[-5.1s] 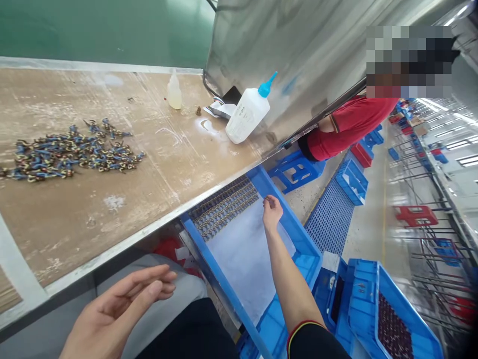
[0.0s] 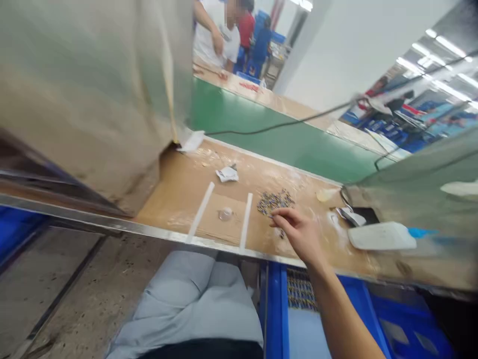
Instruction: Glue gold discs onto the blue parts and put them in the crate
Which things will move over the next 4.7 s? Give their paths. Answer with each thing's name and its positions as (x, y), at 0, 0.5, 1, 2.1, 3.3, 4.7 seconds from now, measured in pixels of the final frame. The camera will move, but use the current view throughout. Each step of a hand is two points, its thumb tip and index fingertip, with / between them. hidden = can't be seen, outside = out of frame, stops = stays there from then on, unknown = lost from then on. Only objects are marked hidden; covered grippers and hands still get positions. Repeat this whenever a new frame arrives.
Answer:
small blue and brass part: (270, 215) (275, 229) (277, 238) (270, 252) (258, 230) (223, 212)
small gold disc: hidden hidden hidden (264, 253) (224, 248) (207, 231)
right hand: (274, 216)/(272, 214) (279, 231)/(279, 229) (283, 245)/(285, 243) (274, 254)/(279, 249) (262, 232)/(259, 230) (231, 209)/(222, 211)

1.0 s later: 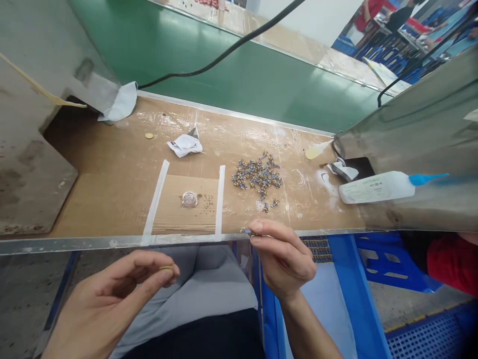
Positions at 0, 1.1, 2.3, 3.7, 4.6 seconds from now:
small blue and brass part: (246, 231) (234, 257) (229, 214) (170, 206) (174, 202)
small gold disc: hidden (228, 258) (178, 255) (153, 235) (155, 233)
right hand: (257, 236)/(254, 242) (244, 253)/(243, 257) (235, 216)/(231, 214) (181, 200)/(168, 206) (182, 198)/(173, 201)

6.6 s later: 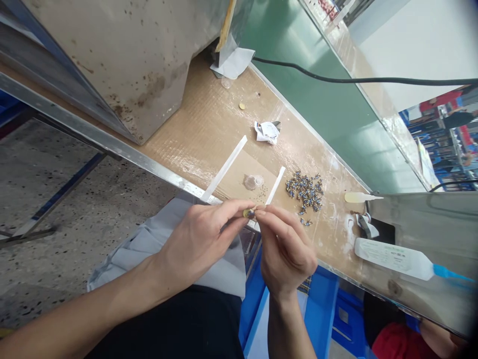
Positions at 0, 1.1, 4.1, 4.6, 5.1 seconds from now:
small blue and brass part: (252, 213) (256, 219) (267, 278) hidden hidden
right hand: (263, 219)/(257, 215) (268, 228)/(263, 225) (266, 283)/(267, 273) (261, 276)/(259, 271) (257, 278)/(255, 270)

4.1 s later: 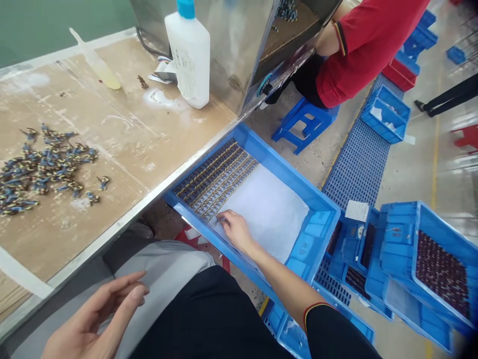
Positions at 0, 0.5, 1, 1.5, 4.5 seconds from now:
right hand: (223, 222)/(215, 219) (215, 226)/(211, 227) (216, 230)/(208, 230) (217, 225)/(211, 226) (15, 284)/(59, 250)

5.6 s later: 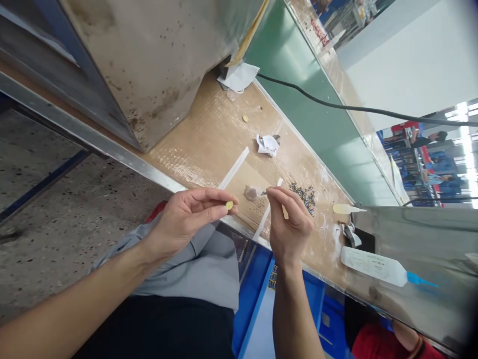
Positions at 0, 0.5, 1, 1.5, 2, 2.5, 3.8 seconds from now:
small blue and brass part: (264, 193) (262, 191) (266, 191) (267, 193) (278, 204) (265, 226) (267, 233)
small gold disc: (229, 205) (229, 206) (229, 206) (229, 205) (237, 211) (256, 226) (261, 233)
left hand: (231, 209)/(234, 199) (230, 209)/(234, 199) (230, 209)/(234, 199) (231, 209)/(235, 200) (240, 212)/(243, 205) (261, 229)/(263, 219) (265, 238)/(267, 228)
right hand: (276, 194)/(267, 191) (274, 193)/(263, 191) (278, 194)/(268, 191) (278, 195)/(270, 192) (286, 207)/(283, 203) (272, 231)/(272, 229) (277, 242)/(277, 241)

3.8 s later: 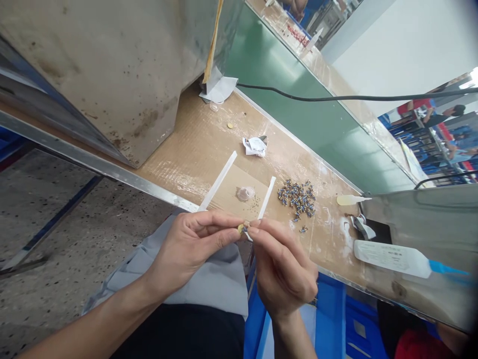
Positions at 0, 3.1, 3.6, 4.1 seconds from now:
small blue and brass part: (246, 227) hidden (272, 290) (270, 288)
left hand: (245, 233)/(247, 223) (316, 345)/(291, 294) (273, 288)/(258, 265) (275, 295)/(262, 272)
right hand: (259, 236)/(249, 232) (313, 335)/(309, 328) (274, 283)/(272, 287) (271, 282)/(268, 285)

